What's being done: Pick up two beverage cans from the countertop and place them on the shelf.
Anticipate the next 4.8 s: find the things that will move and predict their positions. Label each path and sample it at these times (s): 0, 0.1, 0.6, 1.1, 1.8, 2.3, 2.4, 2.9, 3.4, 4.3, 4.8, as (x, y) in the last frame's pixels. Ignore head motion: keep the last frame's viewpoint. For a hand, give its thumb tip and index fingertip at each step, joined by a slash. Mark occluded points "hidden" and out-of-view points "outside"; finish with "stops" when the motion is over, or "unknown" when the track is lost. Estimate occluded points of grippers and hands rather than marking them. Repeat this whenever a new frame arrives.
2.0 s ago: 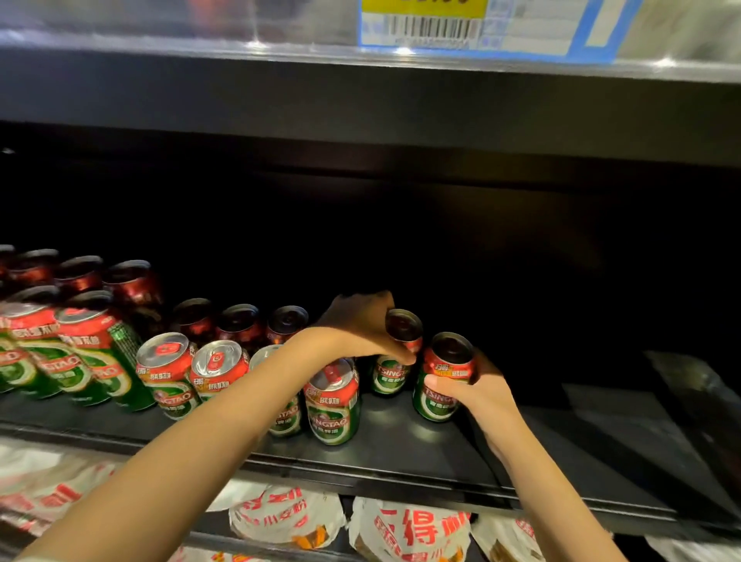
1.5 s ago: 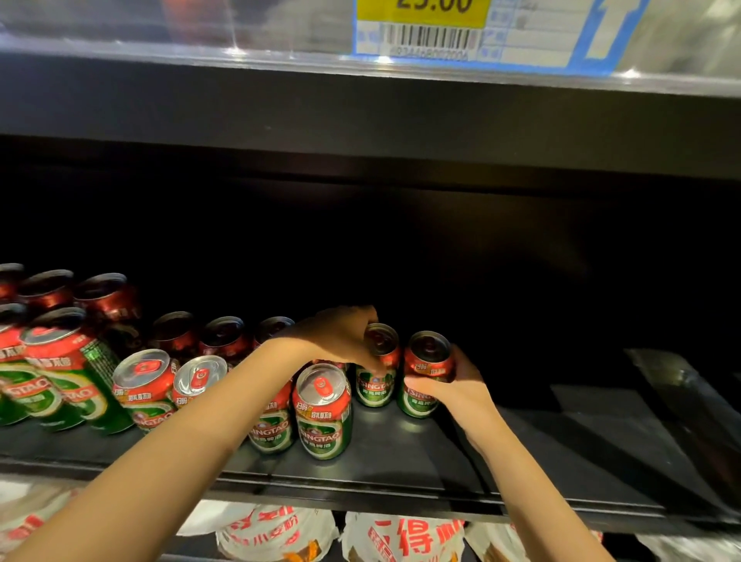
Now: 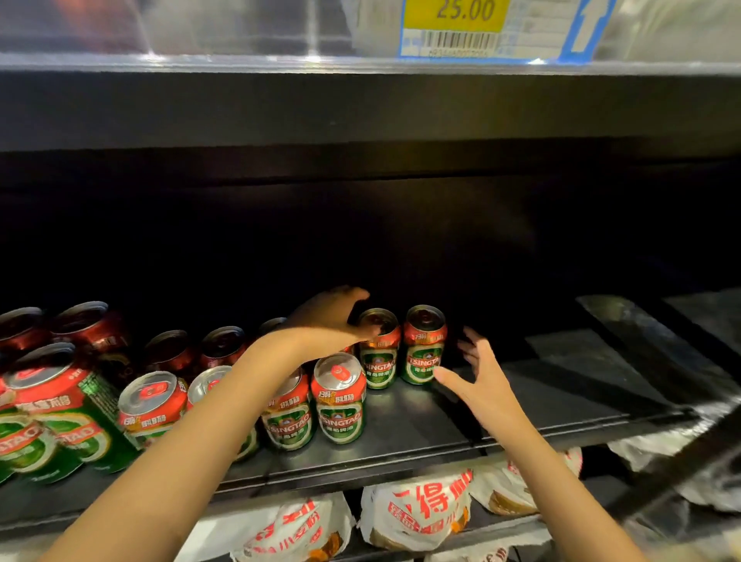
left hand: (379, 330)/(369, 288) (385, 332)/(384, 290) unknown
right hand: (431, 370)/(460, 326) (465, 390)/(487, 351) unknown

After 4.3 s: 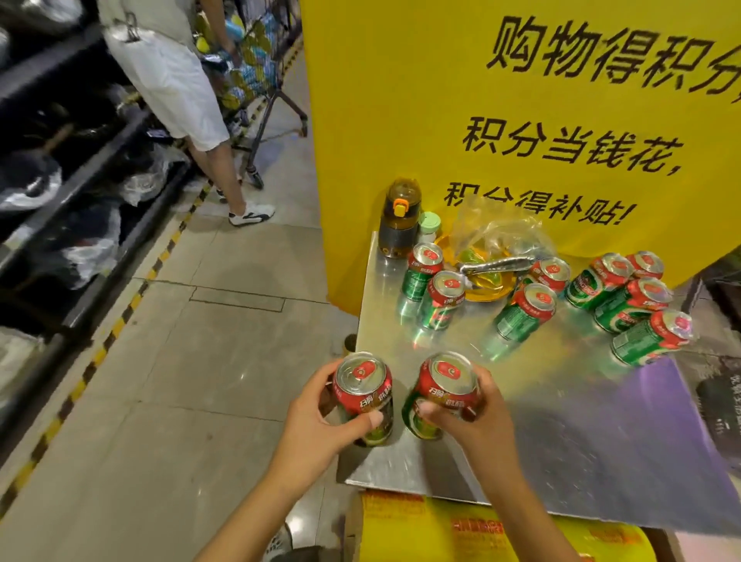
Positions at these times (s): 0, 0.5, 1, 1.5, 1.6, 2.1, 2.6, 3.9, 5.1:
red and green Tsingtao can: (365, 397) outside outside outside outside outside outside outside outside
red and green Tsingtao can: (441, 395) (74, 435) outside outside outside outside outside outside outside
left hand: (384, 423)/(361, 365) outside outside outside outside outside outside outside outside
right hand: (412, 415)/(443, 371) (24, 479)/(79, 385) outside outside outside outside outside outside outside

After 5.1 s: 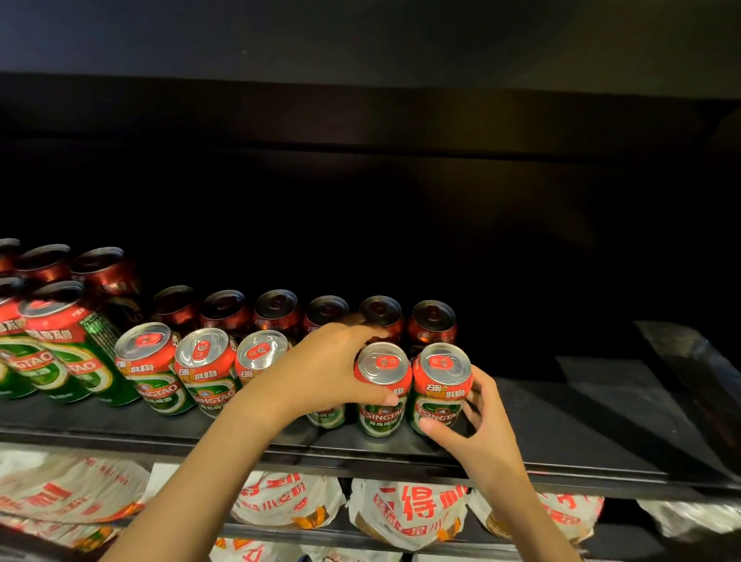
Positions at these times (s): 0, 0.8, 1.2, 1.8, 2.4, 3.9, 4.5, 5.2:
left hand: (401, 396)/(400, 342) (392, 391)/(394, 327) (393, 386)/(395, 325) outside unknown
right hand: (416, 424)/(453, 366) (421, 425)/(445, 377) (416, 425)/(454, 368) outside unknown

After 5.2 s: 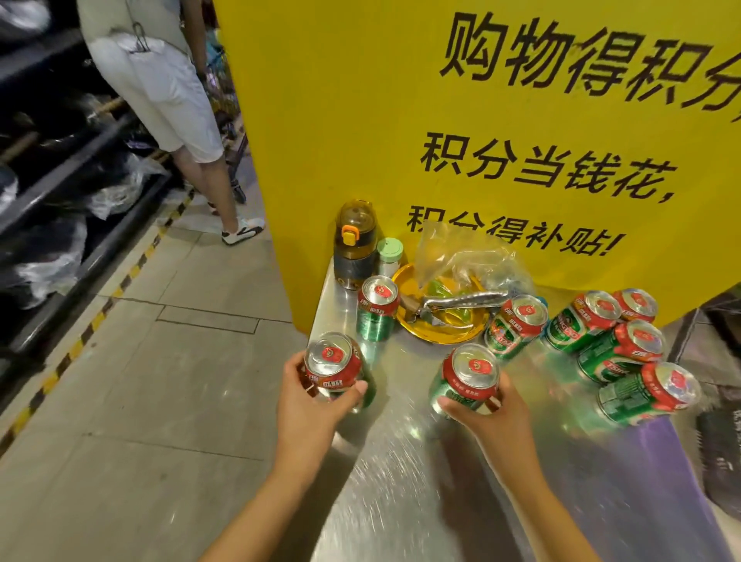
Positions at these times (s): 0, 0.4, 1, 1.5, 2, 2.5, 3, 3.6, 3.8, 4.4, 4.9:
red and green Tsingtao can: (338, 371) outside hidden hidden outside outside outside outside outside outside outside
red and green Tsingtao can: (465, 380) (214, 454) outside outside outside outside outside outside outside outside outside
left hand: (367, 390)/(323, 348) outside unknown
right hand: (437, 405)/(463, 368) (192, 512)/(213, 435) outside outside outside outside outside outside outside outside outside

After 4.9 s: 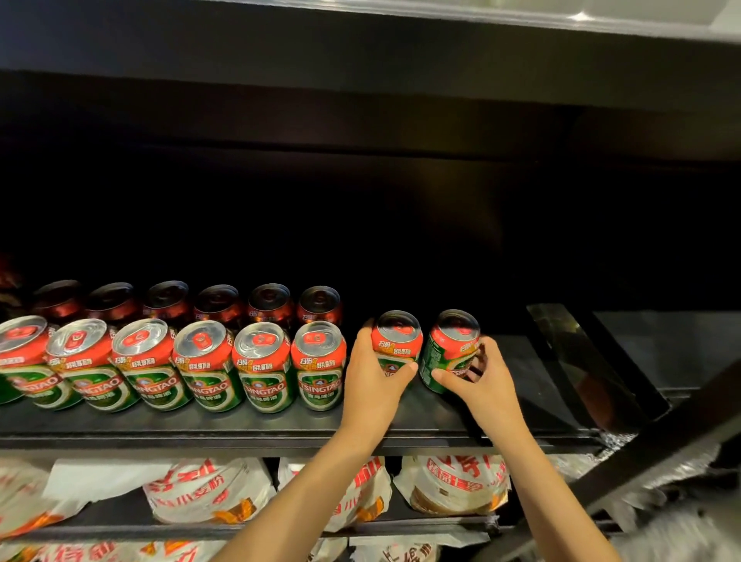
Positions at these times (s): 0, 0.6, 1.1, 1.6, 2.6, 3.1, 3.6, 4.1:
red and green Tsingtao can: (395, 344) (398, 343) (397, 356) (368, 323) (371, 323) (372, 309) stops
red and green Tsingtao can: (448, 350) (451, 351) (446, 349) (421, 335) (415, 324) (416, 302) stops
left hand: (414, 364)/(392, 330) (424, 360)/(378, 323) (422, 349)/(394, 326) (390, 325)/(376, 296) (383, 325)/(377, 297) (466, 368)/(482, 313) unknown
right hand: (434, 378)/(457, 342) (441, 361)/(458, 333) (440, 355)/(453, 328) (415, 339)/(429, 307) (403, 325)/(421, 294) (488, 437)/(527, 414) unknown

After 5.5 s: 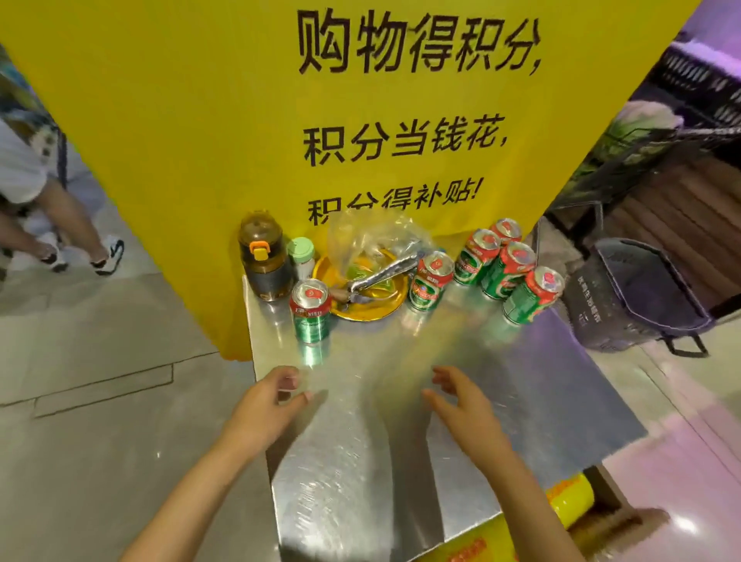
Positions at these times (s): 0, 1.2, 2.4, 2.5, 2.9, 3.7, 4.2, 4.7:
red and green Tsingtao can: (310, 311) (282, 357) hidden hidden hidden hidden hidden hidden
red and green Tsingtao can: (430, 282) (438, 302) outside outside hidden hidden hidden hidden
left hand: (309, 395)/(302, 379) (313, 358)/(273, 334) unknown
right hand: (423, 393)/(428, 370) (422, 313)/(440, 284) unknown

